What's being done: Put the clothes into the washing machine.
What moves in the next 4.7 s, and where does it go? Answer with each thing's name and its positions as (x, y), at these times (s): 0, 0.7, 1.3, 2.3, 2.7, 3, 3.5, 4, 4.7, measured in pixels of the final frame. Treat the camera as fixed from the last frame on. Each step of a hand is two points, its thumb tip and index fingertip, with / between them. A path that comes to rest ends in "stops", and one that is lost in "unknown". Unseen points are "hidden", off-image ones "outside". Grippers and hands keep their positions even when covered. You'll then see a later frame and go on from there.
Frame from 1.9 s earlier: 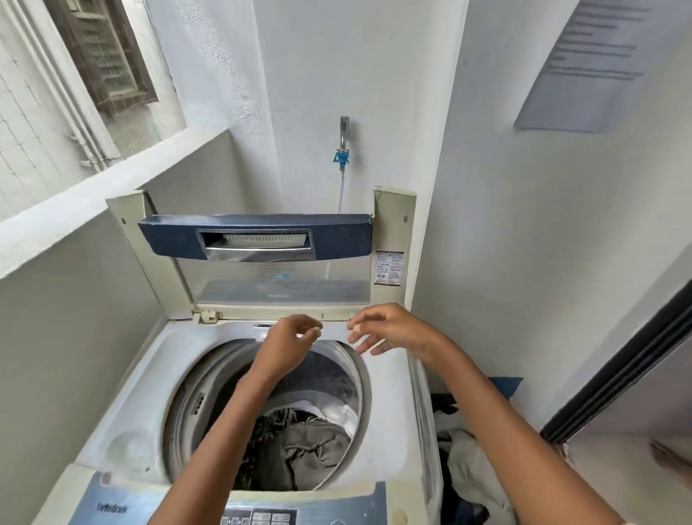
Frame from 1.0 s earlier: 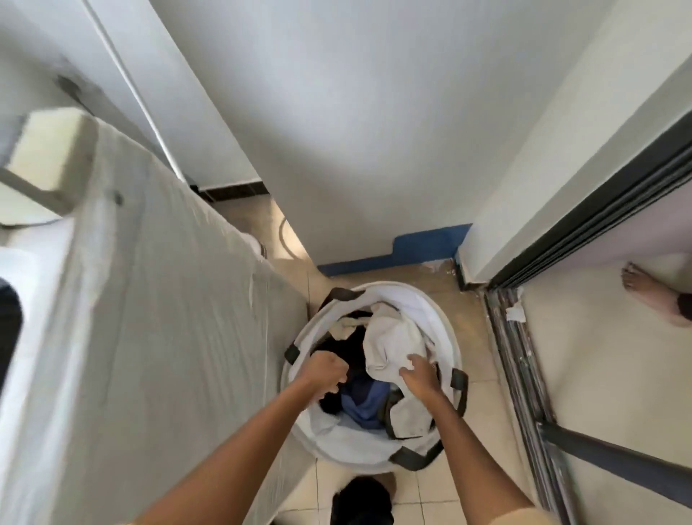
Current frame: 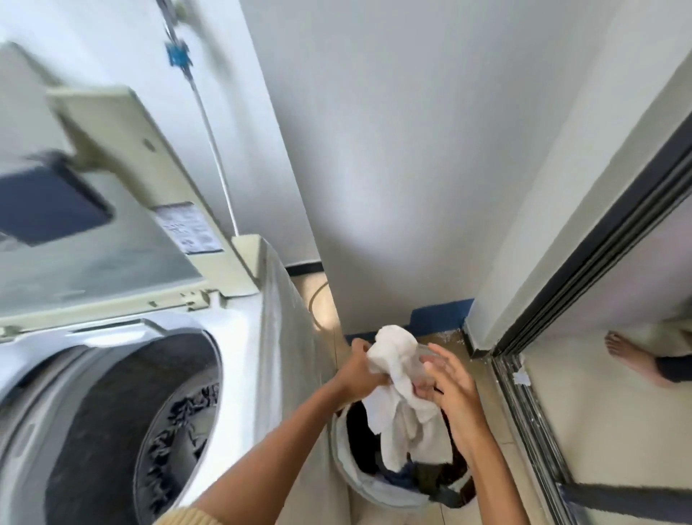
off-white patterned garment: (403, 398) (107, 418) (53, 405) (123, 427) (166, 466) stops
olive brown shorts: (430, 478) (430, 478) (430, 478) (430, 478) (430, 478) (430, 478) (430, 478) (434, 452) (360, 449)
left hand: (400, 381)/(375, 349) outside/(24, 425) outside outside (133, 385)/(152, 381) (364, 369)/(371, 376) (392, 443)/(394, 453) (378, 474)/(382, 477) (389, 390)/(385, 384)
right hand: (423, 366)/(421, 346) (7, 444)/(49, 363) (78, 328)/(49, 341) (84, 364)/(86, 346) (279, 346)/(261, 348) (425, 383)/(414, 384) (443, 443)/(437, 448) (425, 454)/(425, 464) (383, 374)/(385, 356)

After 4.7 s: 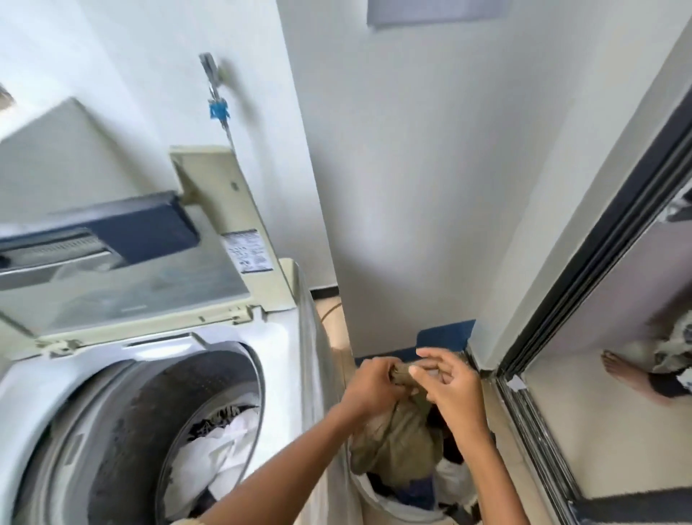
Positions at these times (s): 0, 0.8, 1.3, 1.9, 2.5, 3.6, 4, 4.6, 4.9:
olive brown shorts: (398, 433) (194, 406) (87, 422) (70, 391) (128, 423) (167, 407) (214, 455) stops
left hand: (417, 387)/(413, 381) outside outside outside outside (23, 383)/(34, 390) (230, 350)/(242, 351) (420, 434)/(422, 445) (399, 459)/(403, 467)
right hand: (413, 370)/(415, 354) (233, 388)/(216, 373) (42, 309)/(25, 305) outside (161, 361)/(196, 348) (121, 357)/(118, 343) (278, 345)/(273, 346) (463, 453)/(461, 453) (437, 445)/(434, 447)

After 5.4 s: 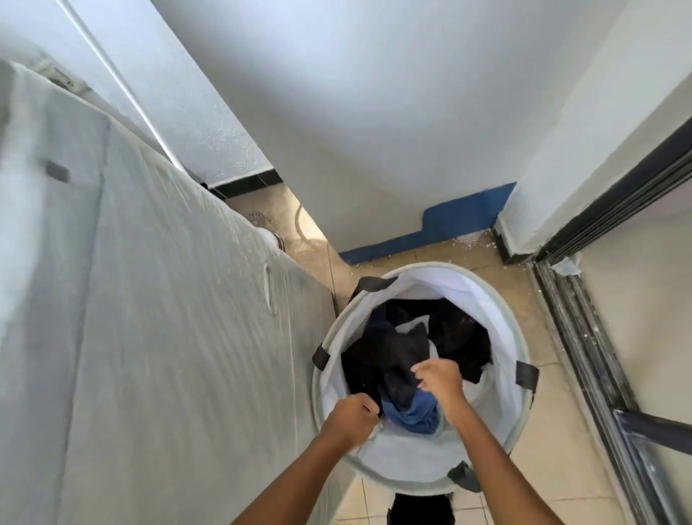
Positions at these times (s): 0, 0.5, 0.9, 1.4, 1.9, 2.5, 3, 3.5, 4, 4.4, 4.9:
black drawstring pants: (395, 355) (349, 459) outside outside hidden hidden outside outside outside outside outside
left hand: (370, 414)/(379, 410) (326, 413)/(318, 373) unknown
right hand: (419, 371)/(410, 371) (344, 420)/(312, 398) (431, 499)/(403, 494) (225, 453)/(167, 463) unknown

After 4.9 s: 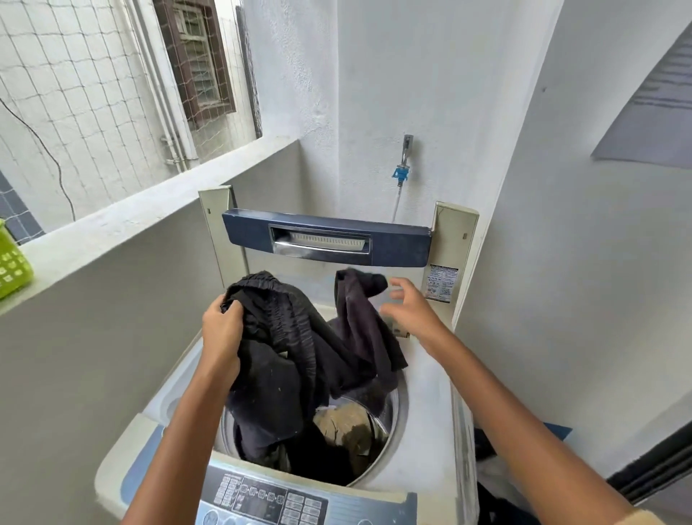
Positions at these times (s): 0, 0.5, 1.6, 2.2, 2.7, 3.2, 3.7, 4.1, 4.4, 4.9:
black drawstring pants: (297, 357) (305, 364) (328, 364) (336, 433) stops
grey and blue polo shirt: outside outside outside outside outside outside outside (572, 506) (568, 489) (553, 414)
left hand: (240, 305)/(253, 294) (278, 323)/(277, 307) (265, 307)/(265, 282) (366, 349)/(376, 351) (582, 458)/(591, 469) outside outside (557, 496)/(548, 487) (563, 422)/(550, 429) (566, 333)/(584, 352)
right hand: (378, 307)/(380, 286) (357, 315)/(351, 317) (394, 296)/(386, 280) (443, 375)/(435, 376) (626, 511)/(618, 506) outside outside (561, 500)/(566, 499) (622, 500)/(622, 487) (518, 474)/(556, 470)

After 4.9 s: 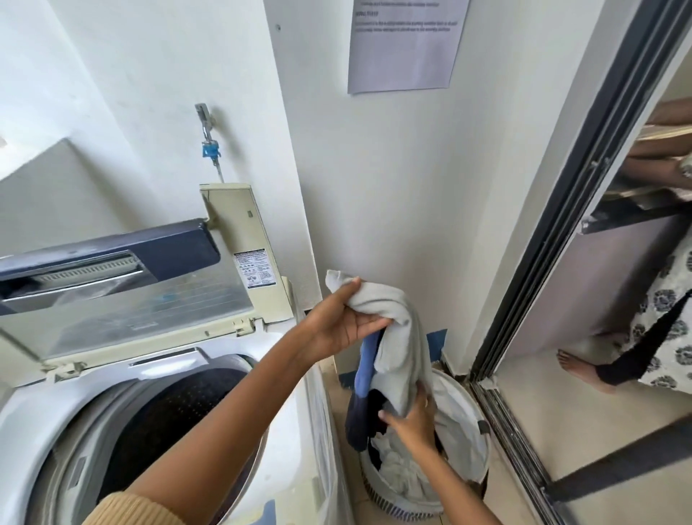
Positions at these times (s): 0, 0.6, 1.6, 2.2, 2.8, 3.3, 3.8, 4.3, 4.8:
grey and blue polo shirt: (384, 352) (332, 339) (133, 330) (79, 336) (156, 370) (179, 400) (205, 468) stops
left hand: (361, 280)/(380, 292) (167, 291)/(184, 305) outside outside outside outside (138, 407)/(143, 414) (387, 354)/(392, 363) (410, 430)/(411, 430)
right hand: (381, 411)/(412, 388) (359, 260)/(353, 259) (63, 249)/(31, 196) (30, 182)/(73, 209) (151, 256)/(147, 240) (193, 305)/(182, 307) (241, 389)/(238, 390) (402, 360)/(396, 358) (452, 437)/(449, 435)

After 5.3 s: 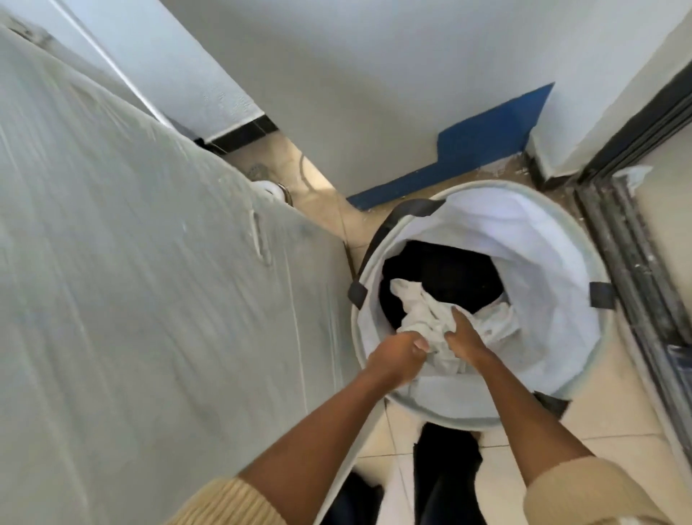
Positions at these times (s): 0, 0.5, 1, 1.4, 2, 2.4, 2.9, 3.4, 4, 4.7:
white T-shirt: (438, 325) (436, 342) hidden hidden hidden hidden hidden hidden hidden outside
left hand: (418, 349)/(427, 352) (412, 363)/(416, 357) unknown
right hand: (448, 333)/(454, 307) (451, 342)/(466, 351) unknown

